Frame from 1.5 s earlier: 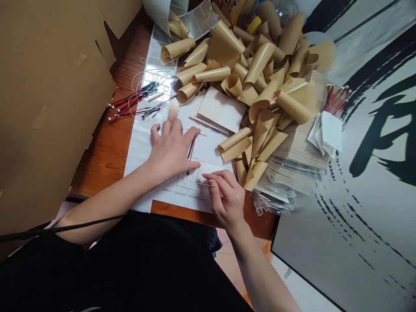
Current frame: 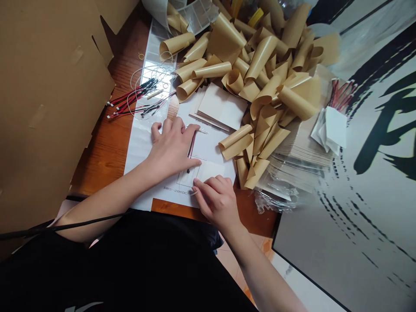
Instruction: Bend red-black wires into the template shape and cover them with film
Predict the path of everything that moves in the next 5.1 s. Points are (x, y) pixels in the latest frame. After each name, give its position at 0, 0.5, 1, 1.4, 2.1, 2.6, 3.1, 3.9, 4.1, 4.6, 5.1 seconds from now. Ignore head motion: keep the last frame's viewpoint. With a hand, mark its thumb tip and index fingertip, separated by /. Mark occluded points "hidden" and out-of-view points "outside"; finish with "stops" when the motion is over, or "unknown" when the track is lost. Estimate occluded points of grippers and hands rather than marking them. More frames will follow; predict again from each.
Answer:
red-black lead with thin white wire: (190, 156) (188, 162) (190, 159) (192, 156) (192, 150) (192, 148) stops
left hand: (198, 160)/(196, 129) (200, 149)/(200, 128) (189, 193)/(183, 199) (194, 183)/(192, 185) (193, 172)/(191, 173) (191, 168)/(189, 171) (192, 170)/(189, 171) (192, 167)/(190, 170) (191, 166)/(191, 169) (190, 166)/(190, 169) (189, 165)/(194, 167)
right hand: (195, 187)/(193, 183) (195, 189)/(194, 182) (197, 187)/(194, 182) (215, 188)/(211, 185) (195, 193)/(187, 183) (193, 191)/(186, 182) (194, 192)/(186, 182) (190, 191)/(184, 181) (190, 191)/(184, 181) (190, 191)/(184, 181) (197, 180)/(197, 170)

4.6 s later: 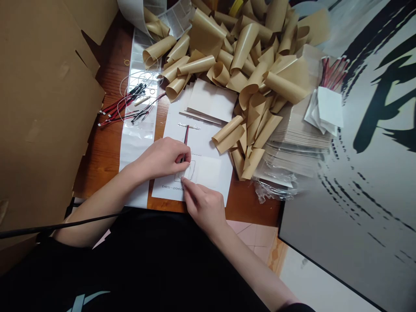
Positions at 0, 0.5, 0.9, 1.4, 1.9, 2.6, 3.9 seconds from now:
left hand: (184, 163)/(184, 166) (184, 162)/(188, 164) (183, 163)/(189, 165) (183, 163)/(186, 165) (183, 163)/(186, 166) (184, 163)/(187, 166) (193, 168)/(187, 164)
right hand: (187, 188)/(180, 179) (191, 176)/(191, 167) (190, 178)/(195, 176) (193, 180)/(189, 181) (195, 178)/(194, 179) (195, 179)/(189, 175) (197, 183)/(191, 185)

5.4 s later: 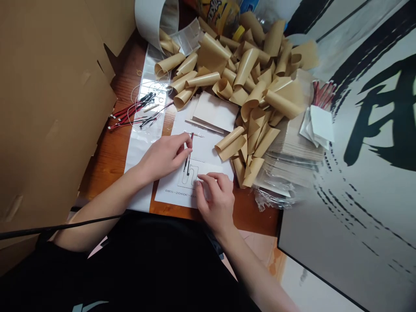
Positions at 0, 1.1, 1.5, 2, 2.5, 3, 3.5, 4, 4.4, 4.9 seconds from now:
red-black lead with thin white wire: (187, 162) (186, 159) (187, 160) (187, 159) (188, 154) (188, 152) (188, 152) (188, 153) (188, 153) (186, 161)
left hand: (190, 151)/(190, 152) (180, 150)/(182, 144) (181, 162)/(183, 160) (181, 163)/(183, 161) (181, 164)/(184, 169) (181, 164)/(184, 169) (182, 164)/(183, 169) (182, 165)/(183, 169) (182, 165)/(184, 169) (181, 155)/(187, 159)
right hand: (200, 182)/(197, 178) (190, 177)/(184, 170) (192, 175)/(185, 170) (194, 174)/(186, 170) (189, 177)/(184, 174) (190, 175)/(183, 174) (189, 175)/(183, 173) (188, 175)/(184, 175) (188, 175)/(184, 175) (187, 181)/(182, 178)

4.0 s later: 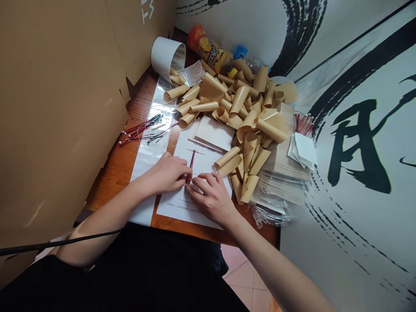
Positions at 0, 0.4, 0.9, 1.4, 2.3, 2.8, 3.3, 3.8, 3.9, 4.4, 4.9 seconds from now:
small silver film sticker: hidden hidden hidden hidden hidden hidden hidden (164, 161) (162, 161) (163, 159) (187, 144)
left hand: (185, 179)/(186, 183) (185, 179)/(187, 183) (185, 170)/(191, 174) (155, 155)/(152, 138) (174, 126)/(161, 95) (163, 127)/(154, 107) (162, 151)/(147, 124) (164, 160)/(153, 128) (165, 162)/(154, 130) (160, 161)/(158, 137) (158, 160)/(161, 148)
right hand: (191, 189)/(188, 188) (191, 189)/(187, 189) (190, 195)/(186, 191) (189, 181)/(185, 186) (201, 154)/(206, 173) (203, 155)/(211, 175) (200, 156)/(203, 173) (171, 163)/(168, 160) (163, 165)/(163, 162) (165, 158)/(161, 161) (190, 142)/(185, 146)

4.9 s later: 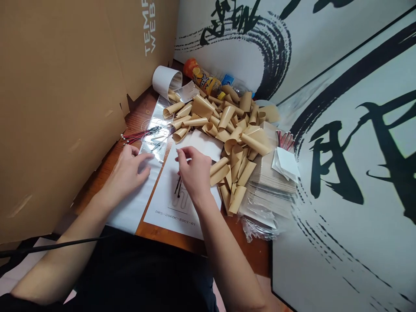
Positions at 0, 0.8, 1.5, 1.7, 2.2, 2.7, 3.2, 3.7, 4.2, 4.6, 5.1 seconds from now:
small silver film sticker: (177, 153) (175, 189) (177, 190) stops
left hand: (150, 166)/(154, 156) (170, 188)/(176, 186) (170, 190)/(176, 190) (170, 190)/(176, 190) (170, 190)/(175, 191) (172, 191)/(172, 189) (171, 191)/(174, 190) (170, 190)/(175, 191) (170, 190)/(176, 189) (171, 192)/(175, 194) (172, 192)/(173, 195)
right hand: (180, 151)/(175, 155) (179, 196)/(174, 195) (183, 197)/(177, 199) (183, 198)/(177, 198) (183, 196)/(178, 198) (181, 193)/(177, 192) (181, 196)/(177, 195) (177, 200)/(176, 195) (178, 204)/(175, 196) (181, 203)/(177, 197) (181, 201)/(179, 200)

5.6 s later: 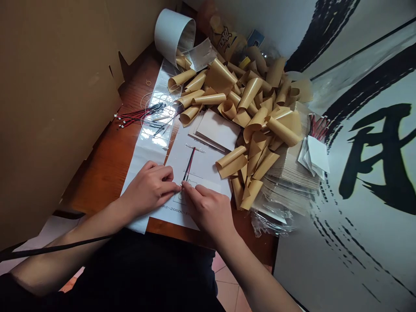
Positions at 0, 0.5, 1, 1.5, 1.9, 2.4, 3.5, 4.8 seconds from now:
white rectangular adhesive pad: (200, 183) (200, 183) (200, 183) (200, 183) (200, 183) (200, 183) (200, 183) (200, 198)
left hand: (178, 187)/(177, 190) (177, 183)/(183, 184) (176, 182)/(182, 182) (175, 183)/(181, 182) (175, 184)/(182, 183) (178, 184)/(178, 188) (177, 184)/(178, 187) (192, 181)/(176, 177)
right hand: (189, 191)/(183, 183) (191, 191)/(186, 186) (192, 190)/(186, 184) (193, 188)/(186, 183) (190, 194)/(184, 188) (186, 195)/(184, 191) (184, 193)/(183, 191) (206, 170)/(208, 184)

